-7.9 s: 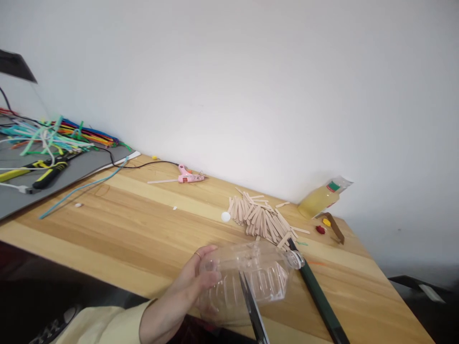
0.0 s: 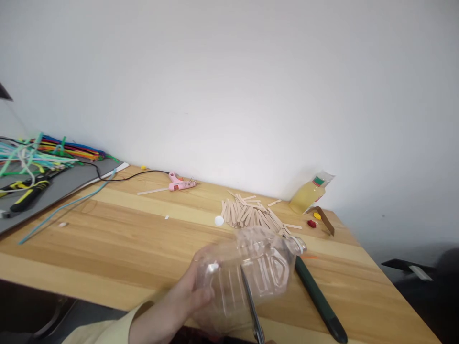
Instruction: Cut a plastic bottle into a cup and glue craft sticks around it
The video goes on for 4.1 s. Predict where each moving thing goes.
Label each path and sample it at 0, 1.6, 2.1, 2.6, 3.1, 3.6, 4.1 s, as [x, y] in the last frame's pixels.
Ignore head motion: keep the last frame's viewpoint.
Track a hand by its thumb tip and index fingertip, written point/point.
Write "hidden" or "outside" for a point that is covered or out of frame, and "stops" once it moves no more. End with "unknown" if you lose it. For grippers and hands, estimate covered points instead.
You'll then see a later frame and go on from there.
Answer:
clear plastic bottle body: [233, 285] [231, 288] [211, 241] [209, 243] stops
scissors with red and yellow handles: hidden hidden hidden [262, 267] [254, 273] [256, 272] [273, 270]
left hand: [212, 289]/[214, 244] [226, 327]/[211, 257] [209, 260]/[195, 221] [220, 267]/[197, 225] [221, 276]/[198, 229] [224, 275]/[199, 231] [225, 277]/[197, 228]

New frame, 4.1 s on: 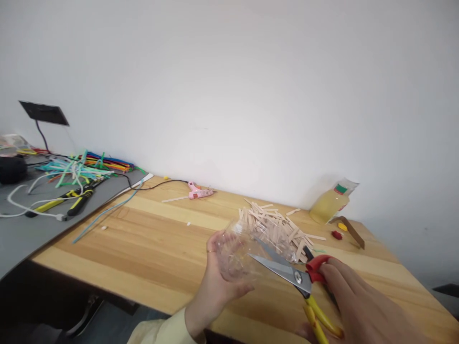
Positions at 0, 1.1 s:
scissors with red and yellow handles: [300, 279] [288, 287]
right hand: [302, 303]/[310, 281] [295, 321]/[307, 297]

